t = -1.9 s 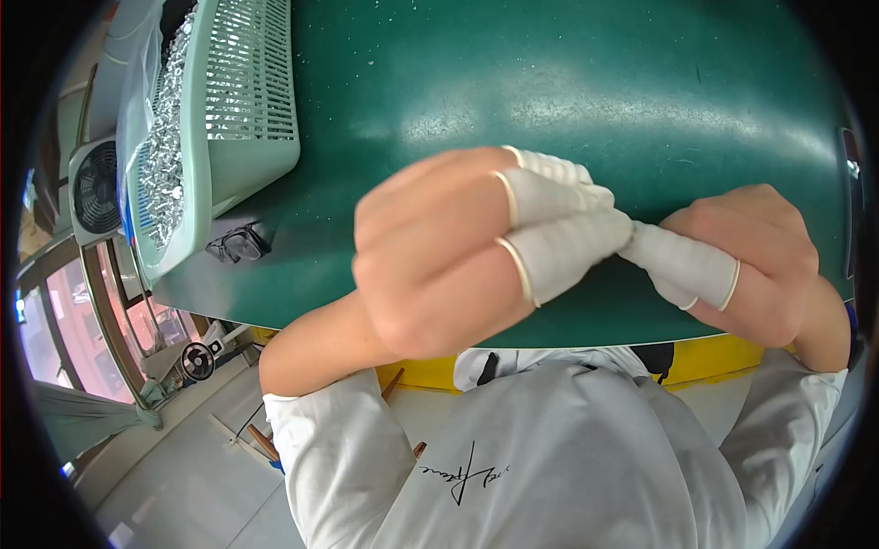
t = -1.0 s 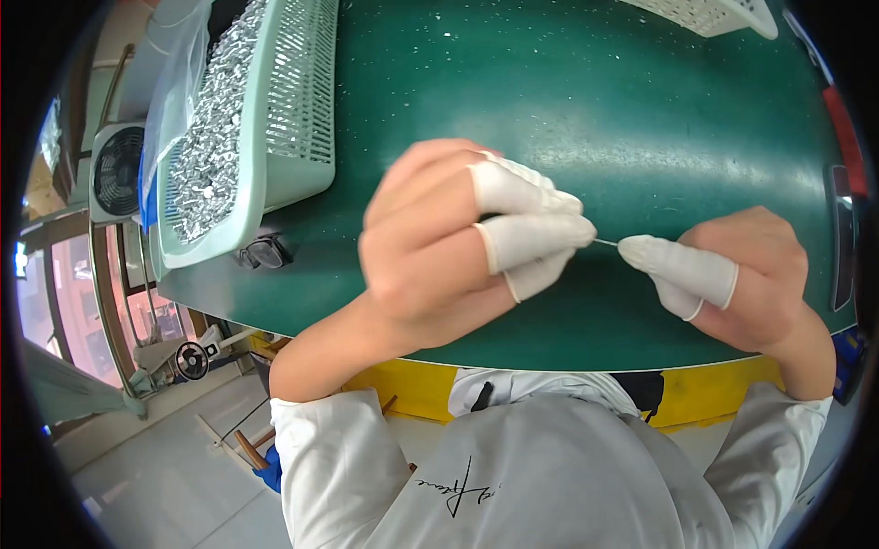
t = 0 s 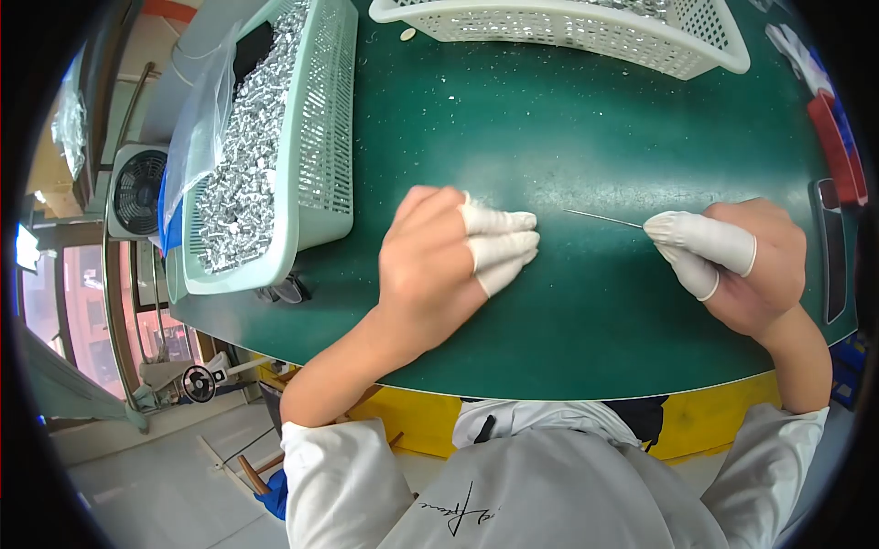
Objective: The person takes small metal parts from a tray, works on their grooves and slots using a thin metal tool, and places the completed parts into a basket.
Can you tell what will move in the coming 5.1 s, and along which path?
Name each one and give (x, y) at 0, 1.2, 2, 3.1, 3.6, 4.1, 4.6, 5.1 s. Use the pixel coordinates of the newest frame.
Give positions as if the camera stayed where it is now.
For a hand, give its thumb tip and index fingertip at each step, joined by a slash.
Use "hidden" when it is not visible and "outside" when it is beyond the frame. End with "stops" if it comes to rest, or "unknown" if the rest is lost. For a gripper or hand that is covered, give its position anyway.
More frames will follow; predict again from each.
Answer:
thin metal needle file: (625, 224) (606, 287) (616, 224) (550, 471) (534, 442) (518, 413) (509, 413) (632, 451)
small silver metal part: hidden (537, 274) (503, 209) (460, 201) (488, 208) (522, 218) (555, 214) (535, 122)
left hand: (520, 261)/(531, 249) (532, 307)/(520, 260) (481, 193)/(499, 180) (439, 199)/(458, 184) (462, 216)/(482, 202) (496, 207)/(528, 192) (541, 213)/(558, 192) (521, 131)/(520, 93)
right hand: (663, 238)/(656, 219) (659, 314)/(628, 281) (681, 253)/(652, 257) (577, 483)/(551, 474) (581, 461)/(543, 448) (543, 449)/(511, 431) (544, 451)/(513, 436) (642, 497)/(638, 476)

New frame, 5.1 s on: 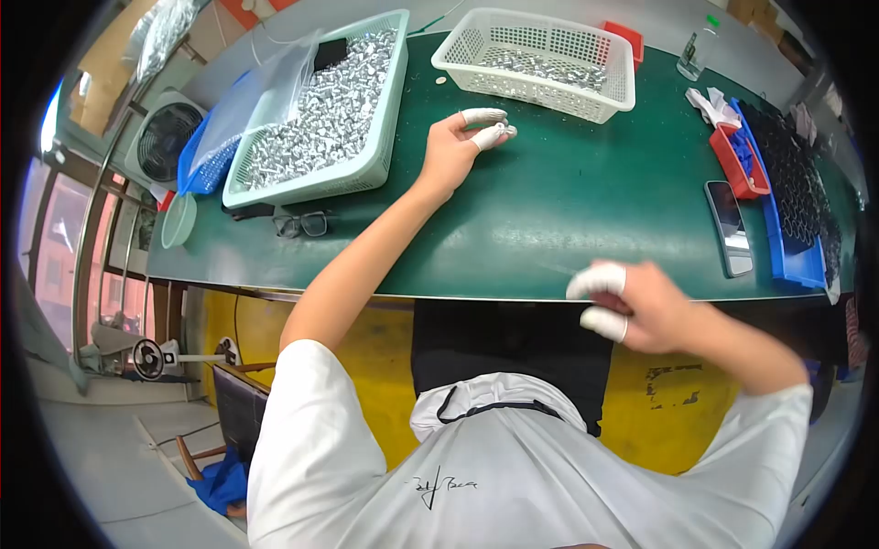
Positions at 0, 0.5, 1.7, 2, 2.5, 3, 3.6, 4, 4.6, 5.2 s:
thin metal needle file: (566, 273) (566, 120) (555, 122) (550, 120) (547, 134) (513, 306) (488, 370) (490, 373) (477, 375) (464, 377)
small silver metal part: (508, 130) (488, 122) hidden hidden hidden hidden hidden hidden hidden hidden
left hand: (501, 132)/(503, 117) (482, 118)/(487, 109) (509, 180)/(518, 170) (498, 120)/(499, 108) (521, 65)/(512, 59) (304, 145)/(300, 142) (305, 169)/(319, 158) (298, 170)/(323, 158) (301, 173)/(320, 157) (314, 162)/(315, 154)
right hand: (586, 325)/(576, 296) (567, 139)/(557, 133) (566, 149)/(550, 136) (560, 149)/(546, 138) (557, 160)/(545, 155) (553, 328)/(519, 337) (505, 404)/(488, 391) (509, 395)/(498, 389) (488, 403)/(480, 400) (479, 414)/(467, 412)

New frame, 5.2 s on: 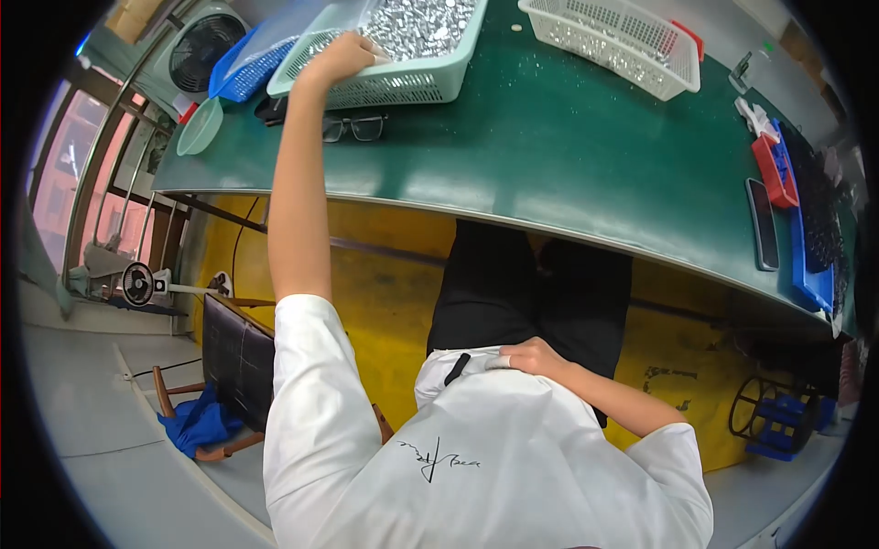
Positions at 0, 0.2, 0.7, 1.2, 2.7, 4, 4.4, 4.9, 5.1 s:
thin metal needle file: (496, 323) (490, 323) (566, 240) (665, 110) (624, 92) (609, 105) (606, 114) stops
right hand: (505, 368)/(493, 363) (499, 343)/(493, 335) unknown

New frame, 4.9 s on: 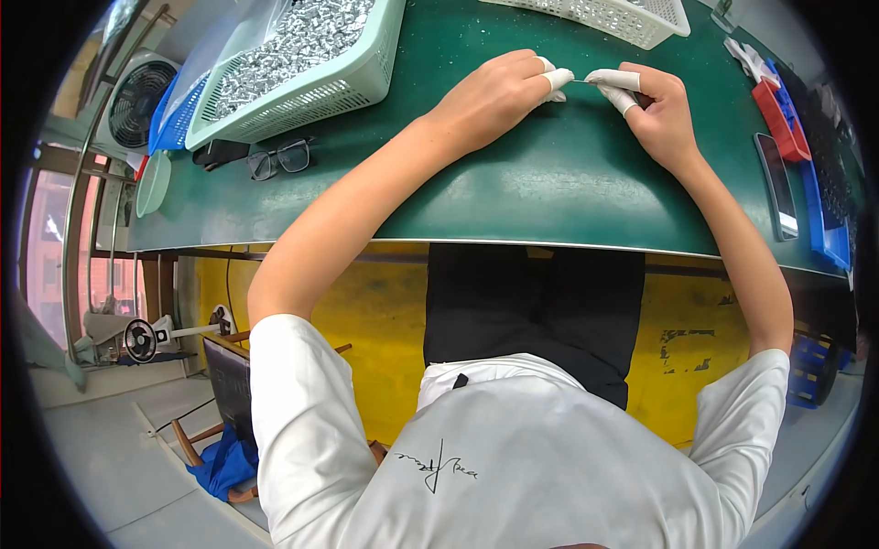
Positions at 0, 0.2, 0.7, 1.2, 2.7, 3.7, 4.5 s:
thin metal needle file: (582, 81) (583, 79) hidden hidden (593, 54) (576, 93) (595, 74)
small silver metal part: hidden hidden hidden hidden (561, 53) (554, 90) (568, 70)
white plastic basket: (593, 12) (593, 12) outside outside (564, 39) stops
left hand: (547, 98)/(573, 78) (553, 90)/(572, 68) (497, 10)/outside (516, 20)/(514, 1) (562, 64)/(563, 43) (554, 101)/(568, 77) (561, 81)/(566, 62)
right hand: (609, 90)/(594, 78) (614, 84)/(599, 72) (655, 4)/outside outside (633, 74)/(615, 56) (606, 99)/(589, 88) (627, 90)/(612, 72)

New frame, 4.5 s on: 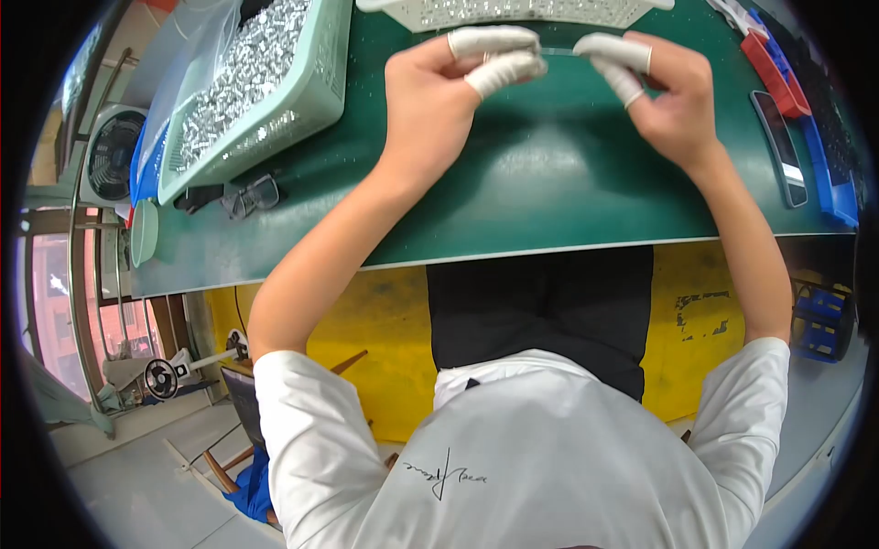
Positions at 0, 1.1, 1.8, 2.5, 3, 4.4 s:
thin metal needle file: (564, 51) (544, 121) (558, 133) (562, 143) hidden (583, 32)
small silver metal part: (530, 52) (512, 117) (511, 121) (516, 135) (517, 145) (477, 78)
left hand: (524, 67)/(527, 43) (498, 135)/(504, 88) (494, 148)/(487, 56) (499, 168)/(498, 79) (505, 192)/(491, 106) (465, 90)/(469, 59)
right hand: (605, 64)/(584, 46) (584, 126)/(548, 102) (588, 132)/(555, 111) (589, 138)/(555, 120) (602, 159)/(565, 136) (612, 52)/(590, 31)

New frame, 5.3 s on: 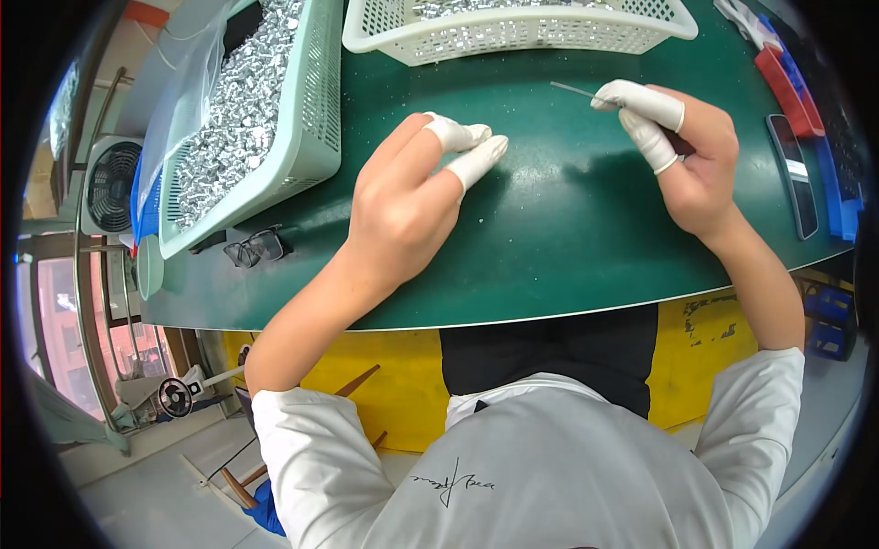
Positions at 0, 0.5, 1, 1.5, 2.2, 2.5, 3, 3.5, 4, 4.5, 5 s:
thin metal needle file: (584, 93) (551, 148) (547, 167) (549, 167) (558, 170) (565, 180) (575, 155) (585, 129) (594, 102) (568, 128) (566, 130)
small silver metal part: (493, 153) (498, 157) (498, 165) (519, 167) (548, 170) (558, 185) (533, 168) (506, 151) (478, 135) (519, 192) (525, 219)
left hand: (464, 161)/(491, 142) (496, 175)/(498, 132) (490, 174)/(498, 140) (486, 164)/(503, 143) (514, 177)/(531, 161) (515, 194)/(535, 179) (526, 199)/(534, 172) (520, 211)/(529, 198) (477, 159)/(477, 113) (506, 219)/(514, 169) (509, 255)/(483, 200)
right hand: (629, 114)/(605, 93) (607, 155)/(574, 137) (601, 173)/(566, 152) (601, 178)/(568, 157) (583, 176)/(558, 163) (582, 191)/(556, 187) (597, 196)/(561, 178) (596, 207)/(560, 192) (624, 123)/(606, 106) (614, 137)/(593, 122) (614, 140)/(591, 123)

